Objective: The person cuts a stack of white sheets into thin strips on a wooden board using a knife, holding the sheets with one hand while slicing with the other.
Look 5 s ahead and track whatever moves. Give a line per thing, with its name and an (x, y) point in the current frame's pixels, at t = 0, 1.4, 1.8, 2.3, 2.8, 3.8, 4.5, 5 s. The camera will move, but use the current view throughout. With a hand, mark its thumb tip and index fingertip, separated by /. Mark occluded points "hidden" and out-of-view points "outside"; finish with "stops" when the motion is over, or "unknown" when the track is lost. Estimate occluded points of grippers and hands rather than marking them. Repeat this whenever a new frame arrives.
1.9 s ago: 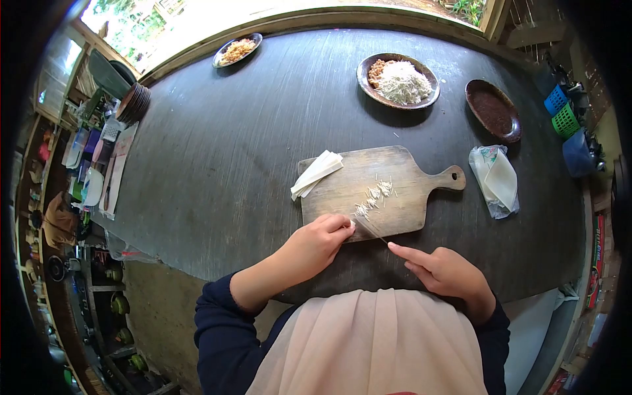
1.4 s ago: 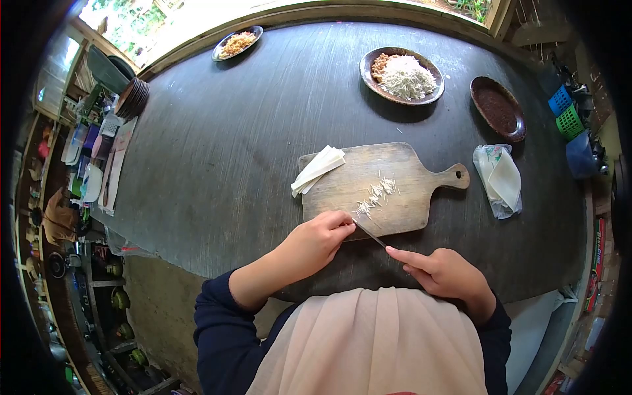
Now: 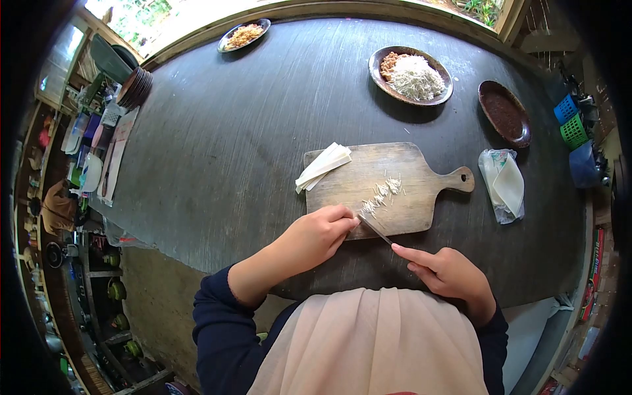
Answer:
left hand: (345, 234)/(357, 224) (342, 234)/(363, 217) (344, 231)/(365, 210) (346, 227)/(362, 213) stops

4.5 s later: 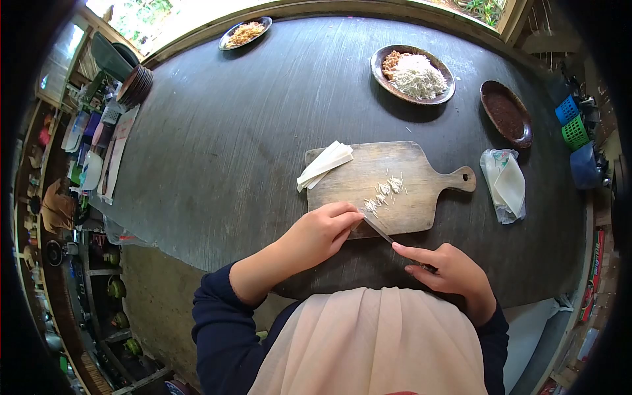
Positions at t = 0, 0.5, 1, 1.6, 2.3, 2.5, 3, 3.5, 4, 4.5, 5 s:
right hand: (410, 273)/(394, 247) (409, 265)/(393, 242) (410, 260)/(395, 239) (413, 258)/(396, 238) (414, 264)/(399, 242) (419, 264)/(405, 240) (417, 268)/(402, 244) (415, 269)/(400, 244) (412, 271)/(396, 246) (412, 271)/(396, 248) (406, 272)/(390, 249)

